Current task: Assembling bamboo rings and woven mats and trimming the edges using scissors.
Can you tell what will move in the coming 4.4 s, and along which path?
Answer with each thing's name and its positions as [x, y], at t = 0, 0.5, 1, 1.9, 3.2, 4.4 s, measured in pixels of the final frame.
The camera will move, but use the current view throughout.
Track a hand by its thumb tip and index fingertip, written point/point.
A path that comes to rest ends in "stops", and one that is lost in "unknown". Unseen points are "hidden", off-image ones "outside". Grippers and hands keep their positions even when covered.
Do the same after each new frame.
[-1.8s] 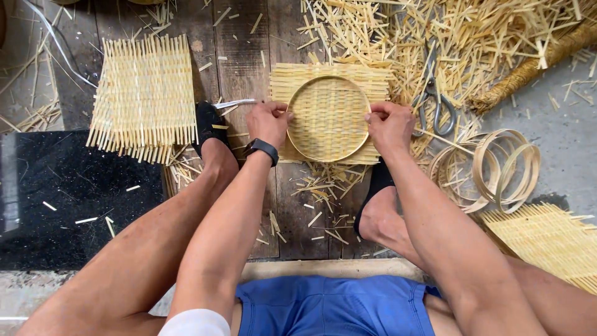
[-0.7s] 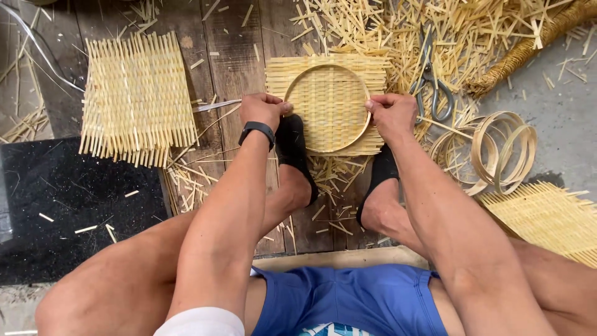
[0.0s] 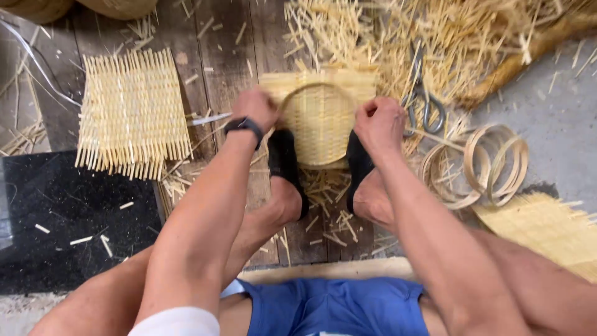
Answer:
bamboo ring: [317, 124] [328, 105] [329, 103] [319, 102] [320, 109] [331, 84]
woven bamboo mat: [318, 119] [329, 102] [332, 99] [320, 97] [320, 109] [336, 82]
large metal scissors: [419, 90] [419, 90] [419, 90] [419, 90] [419, 90] [441, 86]
left hand: [283, 114]/[275, 108] [327, 59]/[328, 52] [324, 55]/[323, 57] [318, 52]/[311, 64] [287, 93]/[283, 102] [343, 101]/[337, 51]
right hand: [361, 106]/[366, 111] [323, 143]/[320, 155] [320, 145]/[323, 155] [346, 43]/[351, 52] [340, 35]/[348, 31] [416, 103]/[422, 108]

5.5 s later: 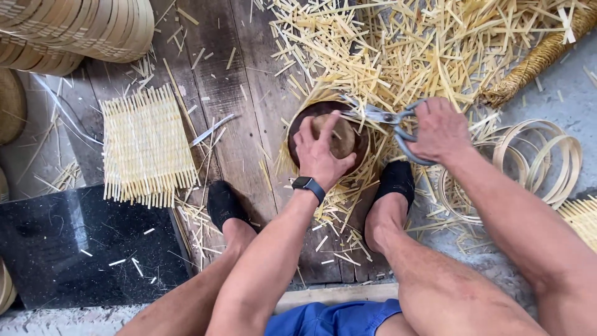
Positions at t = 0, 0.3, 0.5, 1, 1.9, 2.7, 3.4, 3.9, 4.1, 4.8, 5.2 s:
large metal scissors: [392, 118] [396, 116] [384, 114] [376, 113] [410, 128] [394, 123] [375, 118] [383, 120] [392, 125] [411, 120] [391, 126]
left hand: [353, 160]/[338, 111] [345, 163]/[326, 111] [348, 156]/[328, 108] [338, 169]/[346, 123] [353, 159]/[311, 121] [349, 168]/[326, 121] [342, 169]/[328, 121] [339, 174]/[342, 129] [332, 176]/[346, 134] [353, 156]/[309, 123] [353, 153]/[306, 124]
right hand: [396, 132]/[422, 119] [415, 127]/[431, 129] [394, 132]/[419, 108] [386, 130]/[412, 102] [415, 149]/[441, 128] [414, 131]/[426, 129] [393, 135]/[410, 118] [392, 133]/[416, 118] [402, 139]/[423, 132] [412, 139]/[437, 123] [397, 147]/[423, 139]

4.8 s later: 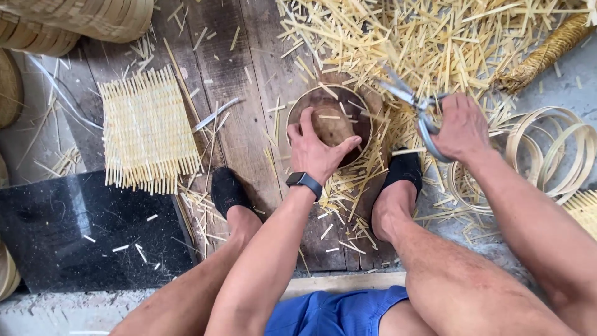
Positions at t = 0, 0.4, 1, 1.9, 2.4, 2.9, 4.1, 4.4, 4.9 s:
bamboo ring: [329, 126] [332, 127] [343, 134] [344, 135] [352, 135] [352, 136] [337, 155] [324, 156] [304, 170]
woven bamboo mat: hidden hidden hidden hidden hidden hidden hidden [320, 153] [304, 170]
round wooden mold: [330, 126] [332, 126] [343, 140] [343, 138] [351, 137] [351, 139] [344, 157] [342, 161] [403, 156]
large metal scissors: [417, 104] [396, 111] [446, 78] stops
left hand: [357, 141]/[311, 107] [357, 138]/[308, 108] [357, 95]/[352, 91] [310, 120]/[302, 117] [319, 146]/[322, 153] [326, 161]/[329, 163] [311, 138]/[316, 133] [304, 135]/[315, 133] [269, 174]/[267, 172]
right hand: [417, 124]/[444, 106] [402, 132]/[428, 124] [376, 123]/[380, 117] [384, 135]/[389, 135] [385, 152]/[381, 155] [377, 160]/[377, 149] [332, 176]/[363, 143] [342, 180]/[362, 147] [423, 170]/[407, 142]

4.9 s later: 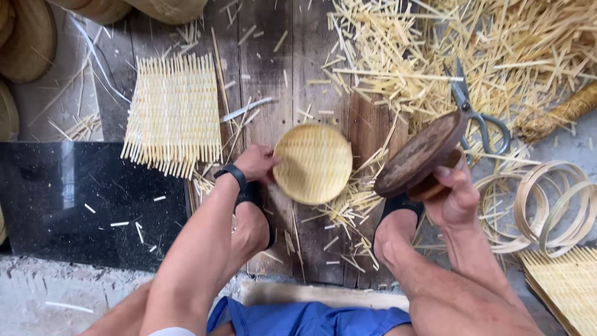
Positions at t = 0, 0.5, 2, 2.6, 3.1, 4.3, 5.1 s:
round wooden mold: [424, 157] [394, 160] hidden hidden hidden hidden hidden
woven bamboo mat: [174, 112] [174, 112] [342, 137] [340, 130] [341, 144] stops
bamboo ring: [567, 218] [567, 218] [567, 218] [567, 218] outside [358, 130] [344, 142]
left hand: [279, 160]/[276, 158] [344, 119]/[344, 145] [320, 165]/[312, 132] [298, 138]/[290, 126] [299, 101]/[281, 81] [301, 93]/[308, 115] [296, 138]/[295, 140]
right hand: [442, 172]/[431, 145] [421, 168]/[400, 148] [378, 145]/[382, 135] [491, 151]/[515, 146] outside [420, 138]/[419, 121] [386, 144]/[388, 135]

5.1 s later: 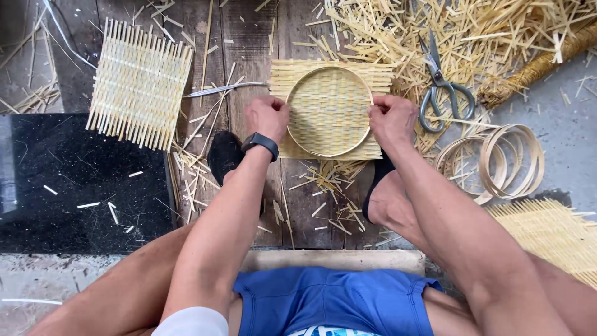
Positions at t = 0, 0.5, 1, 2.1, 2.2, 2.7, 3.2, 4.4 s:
large metal scissors: [438, 80] [438, 80] [438, 80] [438, 80] [438, 80] [438, 80] [438, 80] [442, 66]
woven bamboo mat: [330, 110] [330, 110] [330, 110] [346, 111] [347, 109] [346, 111] [337, 98] [346, 83]
bamboo ring: [329, 111] [332, 112] [329, 113] [343, 113] [344, 113] [341, 116] [336, 102] hidden
left hand: [285, 105]/[283, 107] [288, 107]/[285, 105] [287, 112]/[284, 106] [340, 69]/[341, 65] [341, 67]/[341, 64] [338, 70]/[339, 65] [333, 56]/[333, 57] [334, 120]/[336, 93]
right hand: [372, 108]/[373, 100] [375, 107]/[378, 101] [371, 106]/[374, 100] [330, 148]/[327, 165] [332, 152]/[328, 165] [326, 154]/[325, 167] [350, 52]/[357, 36] [425, 104]/[447, 86]

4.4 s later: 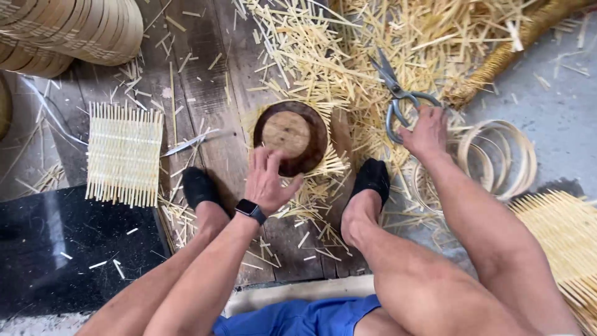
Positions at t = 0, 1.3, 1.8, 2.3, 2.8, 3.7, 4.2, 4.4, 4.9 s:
round wooden mold: [289, 138] [299, 141] [300, 142] [300, 143] [300, 141] [306, 146] stops
large metal scissors: [398, 92] [354, 120] [357, 120] [351, 122] [349, 119] [351, 120] [349, 117] [363, 120] [353, 120]
left hand: [293, 174]/[286, 151] [321, 159]/[287, 115] [325, 158]/[298, 114] [322, 164]/[303, 117] [325, 162]/[303, 115] [308, 181]/[324, 135] [322, 169]/[313, 121] [308, 172]/[317, 124] [306, 175]/[319, 130]
right hand: [398, 128]/[416, 106] [362, 129]/[383, 120] [363, 133]/[386, 122] [360, 138]/[384, 117] [361, 135]/[381, 113] [362, 134]/[387, 116] [362, 127]/[381, 114] [387, 125]/[397, 124] [373, 126]/[388, 120]

